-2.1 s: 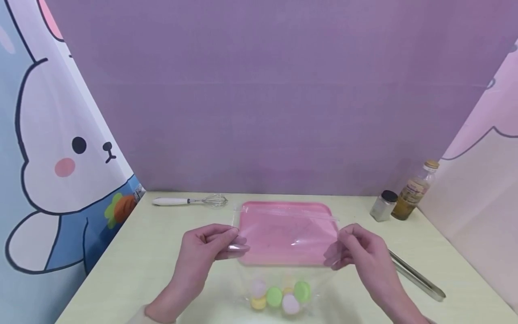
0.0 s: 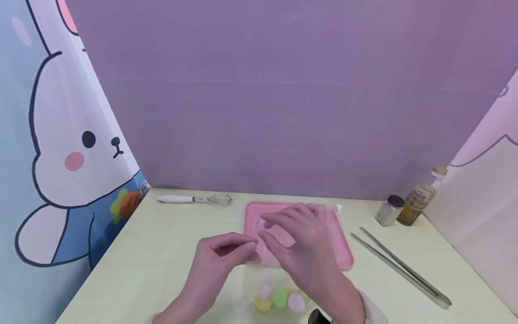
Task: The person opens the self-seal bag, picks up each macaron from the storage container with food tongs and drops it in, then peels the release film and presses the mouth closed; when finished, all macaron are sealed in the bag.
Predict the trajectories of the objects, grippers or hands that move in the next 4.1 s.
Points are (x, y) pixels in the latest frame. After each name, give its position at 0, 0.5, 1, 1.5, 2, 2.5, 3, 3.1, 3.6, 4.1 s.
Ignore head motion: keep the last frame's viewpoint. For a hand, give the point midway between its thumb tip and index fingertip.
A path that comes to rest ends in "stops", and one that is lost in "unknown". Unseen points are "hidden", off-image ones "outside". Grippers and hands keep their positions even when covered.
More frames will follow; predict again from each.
left hand: (255, 243) (256, 245) (258, 247) (258, 249) (260, 250) (262, 252) (265, 255) (265, 255) (265, 257) (265, 259)
right hand: (260, 228) (261, 228) (263, 230) (262, 232) (262, 234) (260, 235) (263, 236) (264, 237) (268, 236) (272, 232)

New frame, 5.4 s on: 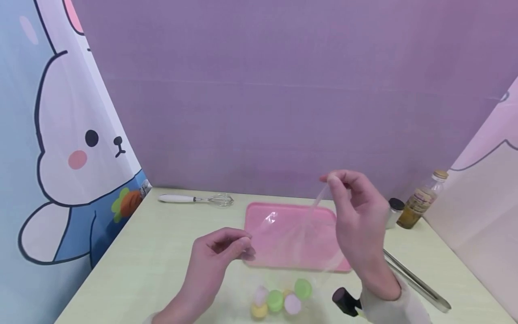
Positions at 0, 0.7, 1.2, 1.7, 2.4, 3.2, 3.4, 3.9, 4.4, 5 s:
clear self-seal bag of macarons: (287, 265) (287, 266) (288, 266) (279, 269) (275, 268) stops
thin release film strip: (314, 205) (360, 205) (408, 205) (441, 197) (391, 265) (380, 293) stops
left hand: (250, 240) (247, 236) (242, 233) stops
right hand: (328, 180) (394, 147) (475, 132) (489, 131) (362, 217) (367, 262) (367, 263) (359, 244) (320, 255) (324, 249)

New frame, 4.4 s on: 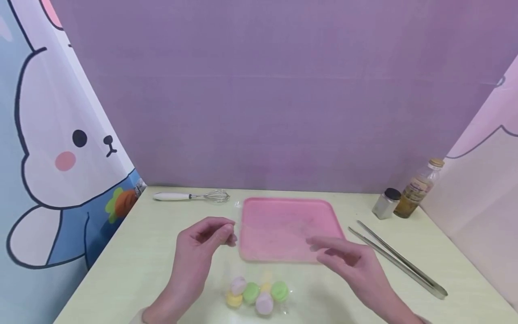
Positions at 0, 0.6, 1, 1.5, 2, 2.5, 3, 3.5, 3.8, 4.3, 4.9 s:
clear self-seal bag of macarons: (270, 263) (271, 262) (276, 264) (281, 269) (283, 273) stops
left hand: (232, 225) (228, 224) (230, 228) (228, 234) (228, 241) (230, 241) (238, 244) (236, 237) (236, 233) (241, 237) (238, 237)
right hand: (316, 249) (319, 242) (324, 239) (332, 237) (341, 242) (342, 249) (340, 248) (336, 249) (339, 245) (292, 249) (323, 254)

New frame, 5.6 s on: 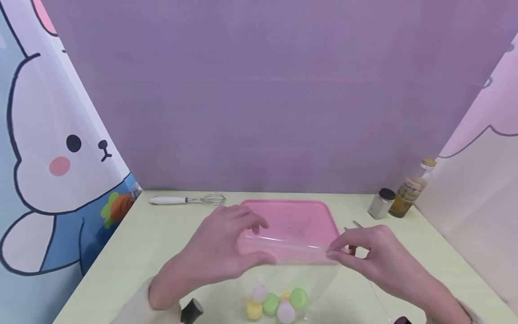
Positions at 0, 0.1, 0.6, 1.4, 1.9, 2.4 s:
clear self-seal bag of macarons: (281, 277) (281, 277) (282, 278) (274, 270) (265, 262) hidden
left hand: (267, 248) (271, 252) (248, 248) (239, 258) (222, 254) unknown
right hand: (328, 258) (328, 259) (331, 257) (312, 271) (303, 270) unknown

